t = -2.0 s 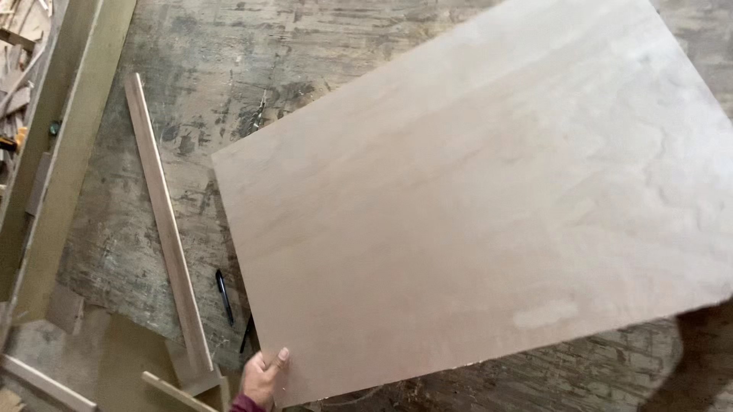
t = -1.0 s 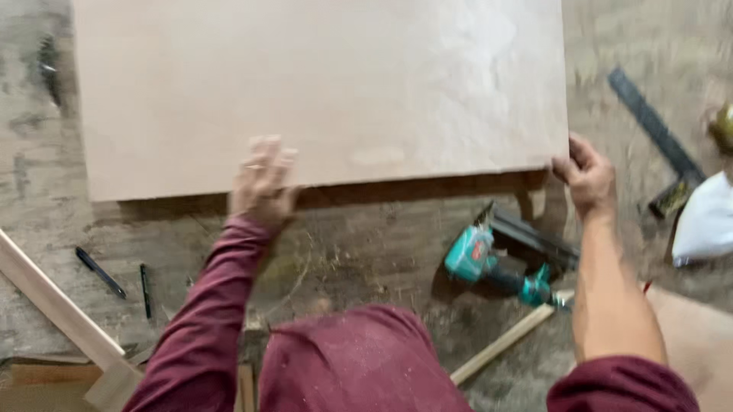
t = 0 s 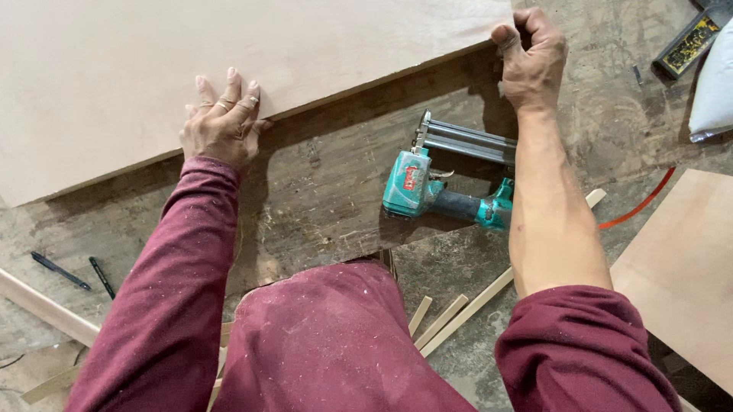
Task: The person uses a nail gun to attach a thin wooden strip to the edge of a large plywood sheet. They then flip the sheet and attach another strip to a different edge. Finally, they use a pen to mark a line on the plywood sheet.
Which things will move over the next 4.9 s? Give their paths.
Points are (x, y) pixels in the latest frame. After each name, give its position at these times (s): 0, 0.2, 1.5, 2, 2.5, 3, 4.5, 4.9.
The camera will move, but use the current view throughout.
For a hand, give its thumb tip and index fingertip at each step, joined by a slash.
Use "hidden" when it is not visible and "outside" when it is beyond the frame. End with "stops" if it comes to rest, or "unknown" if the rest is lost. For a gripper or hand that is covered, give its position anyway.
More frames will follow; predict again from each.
large plywood sheet: (218, 40) (212, 36) (449, 68) (449, 68) (449, 68) (449, 68) outside outside
right hand: (497, 27)/(502, 30) (496, 27)/(503, 34) outside/(590, 403) outside outside/(642, 407) (700, 271)/(682, 257) (484, 32)/(487, 27) (482, 35)/(485, 24)

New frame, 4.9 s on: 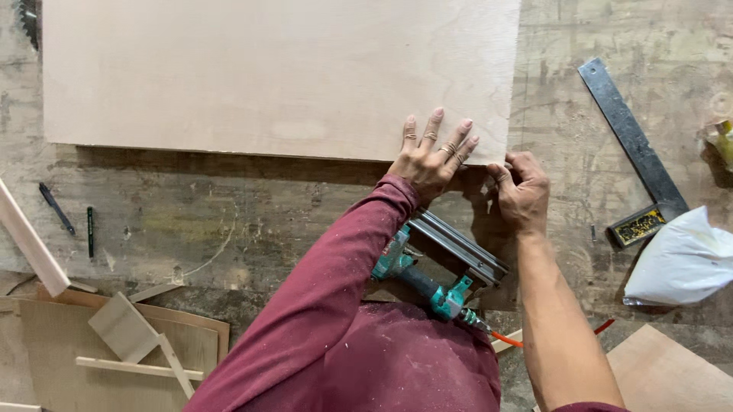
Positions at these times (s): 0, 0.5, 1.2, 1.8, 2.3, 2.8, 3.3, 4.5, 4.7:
large plywood sheet: (275, 51) (303, 66) (305, 85) (313, 96) (277, 99) (279, 93) (278, 87) (238, 88) (238, 83)
teal pneumatic nail gun: (429, 269) (429, 269) (429, 269) (429, 269) (431, 267) (567, 216) (538, 192) (530, 230) (496, 196)
left hand: (460, 164)/(473, 140) (453, 162)/(473, 139) (453, 158)/(471, 136) (445, 153)/(475, 134) (452, 158)/(468, 137) (456, 154)/(473, 134) (459, 152)/(476, 132) (358, 156)/(361, 135) (359, 157)/(360, 134)
right hand: (488, 162)/(494, 155) (497, 173)/(513, 153) (497, 179)/(505, 157) (506, 212)/(505, 181) (420, 304)/(420, 279) (528, 225)/(533, 251) (507, 203)/(508, 212) (495, 233)/(507, 248) (460, 205)/(469, 222)

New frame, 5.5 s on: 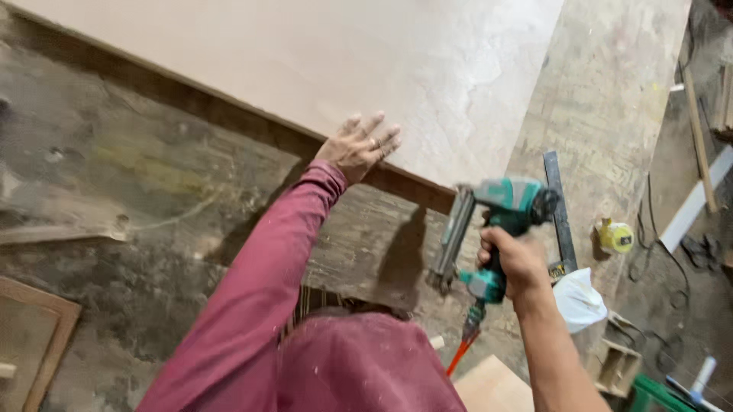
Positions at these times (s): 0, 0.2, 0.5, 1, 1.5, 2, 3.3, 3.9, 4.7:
large plywood sheet: (321, 46) (305, 31) (288, 17) (257, 4) (255, 7) (270, 8) outside outside outside
teal pneumatic nail gun: (495, 225) (503, 264) (466, 283) (413, 231) (423, 208) (459, 204) (380, 164) (354, 149) (346, 146)
left hand: (380, 151)/(394, 139) (327, 154)/(347, 122) (297, 130)/(320, 109) (302, 124)/(317, 102) (324, 125)/(339, 109) (336, 123)/(350, 106) (301, 113)/(314, 102) (297, 106)/(309, 96) outside
right hand: (484, 234)/(485, 240) (487, 260)/(492, 276) (454, 270)/(453, 281) (418, 216)/(412, 235) (419, 194)/(418, 212) (448, 203)/(448, 209) (367, 174)/(363, 180) (343, 157)/(339, 166) (334, 162)/(333, 166)

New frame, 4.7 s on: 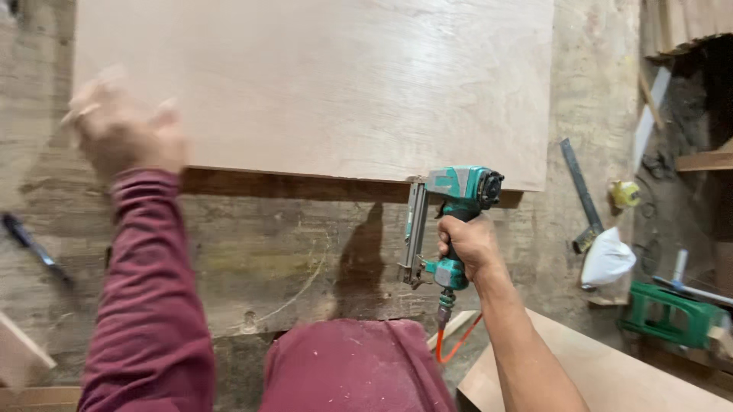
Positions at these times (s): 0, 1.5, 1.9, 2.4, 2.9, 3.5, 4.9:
large plywood sheet: (315, 63) (322, 115) (317, 118) (306, 111) (294, 120) (293, 120) (414, 94)
teal pneumatic nail gun: (451, 215) (450, 260) (409, 268) (342, 284) (296, 290) (244, 293) (489, 272)
left hand: (194, 125)/(167, 98) (170, 271)/(150, 261) (158, 276)/(150, 262) (148, 273)/(142, 275) (138, 274)/(123, 271) (135, 274)/(115, 268) (333, 240)/(283, 253)
right hand: (440, 230)/(447, 236) (446, 268)/(453, 275) (409, 278)/(410, 279) (349, 294)/(350, 308) (309, 305)/(308, 320) (267, 309)/(262, 320) (473, 294)/(472, 273)

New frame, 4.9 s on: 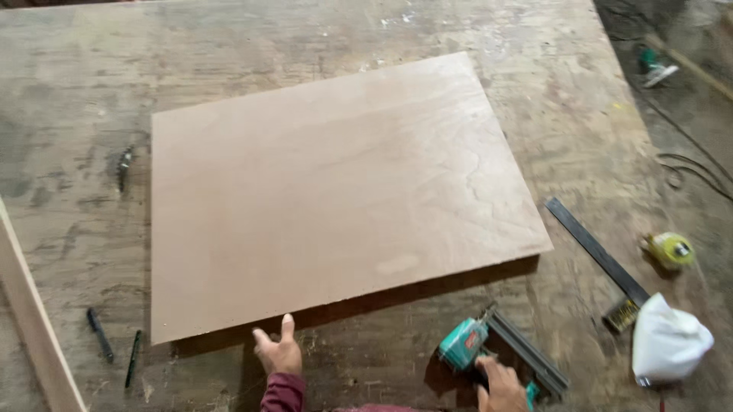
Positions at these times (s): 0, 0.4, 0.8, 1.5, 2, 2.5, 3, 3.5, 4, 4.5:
large plywood sheet: (338, 189) (355, 188) (368, 186) (337, 170) (345, 177) (345, 159) (317, 151) (302, 170) (302, 227) (257, 238)
teal pneumatic nail gun: (495, 355) (480, 344) (480, 344) (480, 344) (480, 344) (480, 344) (480, 344) (480, 344) (492, 354) (523, 347)
left hand: (283, 317)/(250, 331) (296, 304)/(285, 316) (310, 288)/(306, 297) (391, 298)/(337, 273) (417, 357)/(356, 313) (333, 343)/(313, 302) (303, 304)/(304, 314) (309, 320)/(309, 333) (200, 392)/(203, 397) (153, 358)/(145, 357)
right hand: (486, 384)/(481, 358) (537, 245)/(548, 235) (511, 241)/(528, 233) (414, 315)/(416, 314) (508, 158)/(523, 142) (492, 180)/(505, 186) (406, 324)/(407, 307) outside/(489, 398) (488, 392)/(503, 361) (515, 349)/(527, 337)

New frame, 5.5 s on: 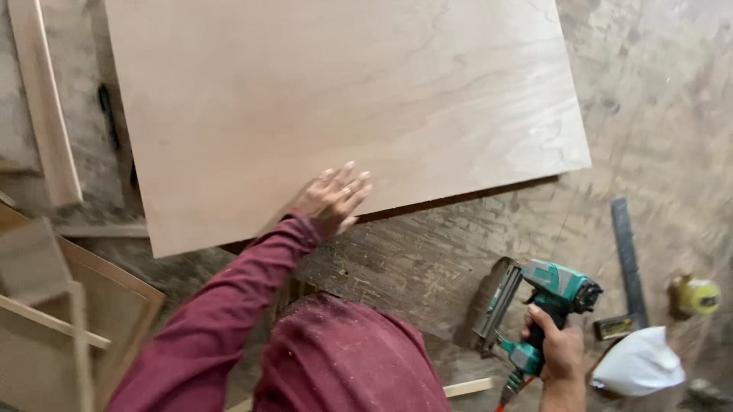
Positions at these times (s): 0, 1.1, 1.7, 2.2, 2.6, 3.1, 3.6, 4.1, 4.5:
large plywood sheet: (344, 86) (383, 95) (366, 99) (300, 108) (300, 108) (300, 108) (300, 108) (277, 114) (293, 110)
teal pneumatic nail gun: (538, 307) (529, 338) (546, 324) (524, 322) (514, 322) (507, 315) (542, 300) (502, 312) (512, 319)
left hand: (354, 215)/(368, 187) (544, 164)/(602, 123) (270, 233)/(263, 218) (138, 248)/(112, 219) (162, 243)/(171, 182) (252, 232)/(256, 191) (215, 234)/(208, 223) (182, 237)/(185, 222) (166, 242)/(191, 219)
right hand: (532, 304)/(534, 310) (519, 337)/(515, 364) (534, 322)/(535, 343) (518, 313)/(527, 324) (502, 304)/(509, 316) (488, 304)/(497, 321) (523, 295)/(516, 307) (483, 298)/(490, 313) (488, 311)/(518, 331)

